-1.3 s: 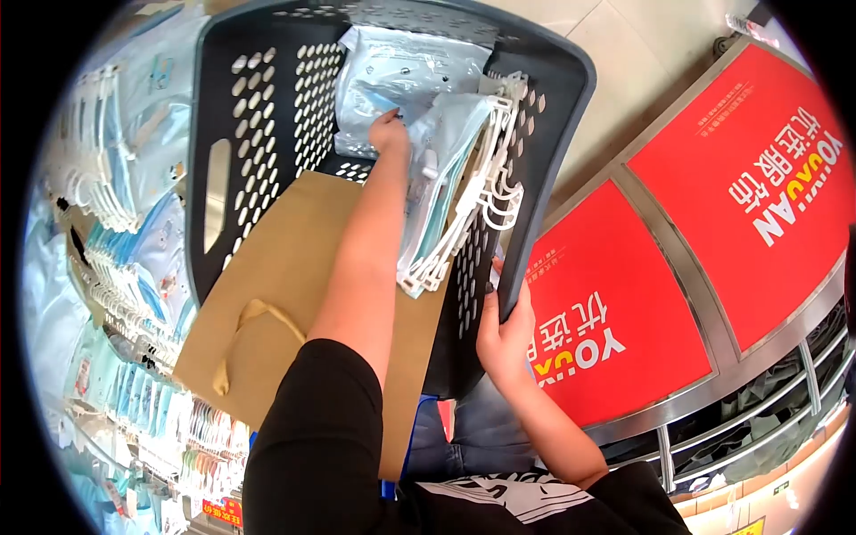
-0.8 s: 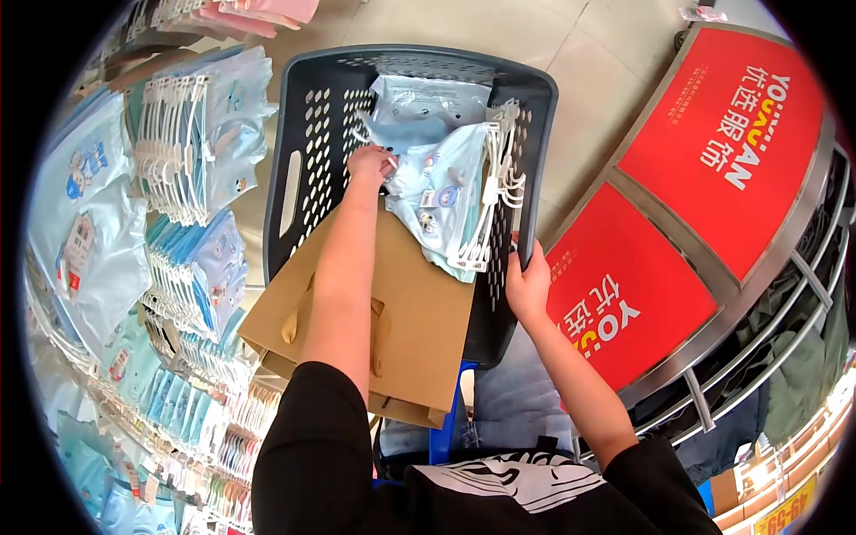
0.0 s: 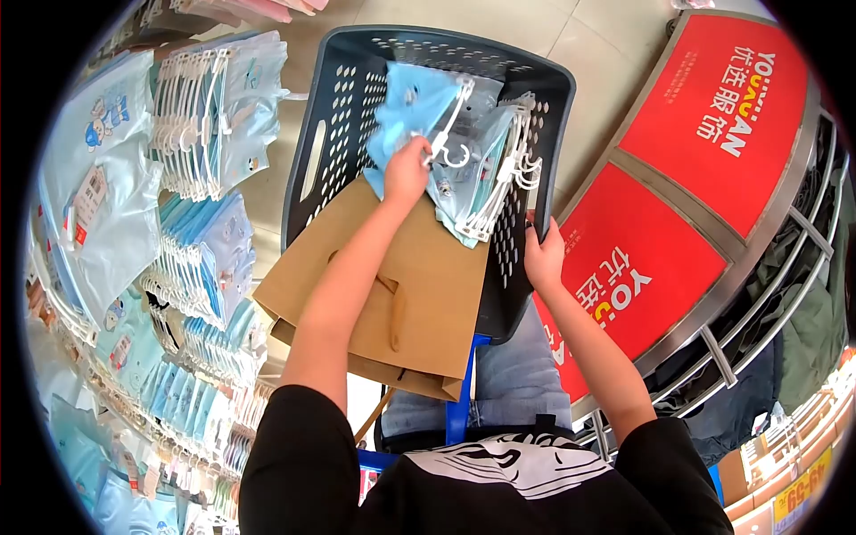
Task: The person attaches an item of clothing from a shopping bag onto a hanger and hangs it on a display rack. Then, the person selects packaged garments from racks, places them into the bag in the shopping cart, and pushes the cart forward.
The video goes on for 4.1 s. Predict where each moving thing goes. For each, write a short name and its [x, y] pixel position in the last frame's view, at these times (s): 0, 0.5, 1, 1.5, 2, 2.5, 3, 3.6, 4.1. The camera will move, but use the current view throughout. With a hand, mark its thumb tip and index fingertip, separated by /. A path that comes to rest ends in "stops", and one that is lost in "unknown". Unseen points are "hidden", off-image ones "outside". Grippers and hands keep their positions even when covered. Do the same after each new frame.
dark plastic shopping basket cart with blue handle: [428, 185] [432, 187] [430, 193] [401, 216] [354, 248] [355, 14] hidden hidden hidden
bright blue underwear on a white hanger: [415, 118] [460, 181] [470, 175] [421, 428] stops
brown paper shopping bag: [381, 292] [381, 292] [381, 292] [368, 292] [315, 274] [286, 137] hidden hidden hidden
left hand: [421, 164]/[426, 158] [497, 205]/[500, 203] [491, 196]/[495, 185] [346, 475]/[341, 467] [256, 395]/[259, 400] [194, 225]/[201, 248] unknown
right hand: [532, 228]/[534, 214] [531, 229]/[534, 214] [531, 220]/[536, 211] [532, 214]/[534, 208] [516, 323]/[514, 312] [377, 337]/[418, 306] unknown

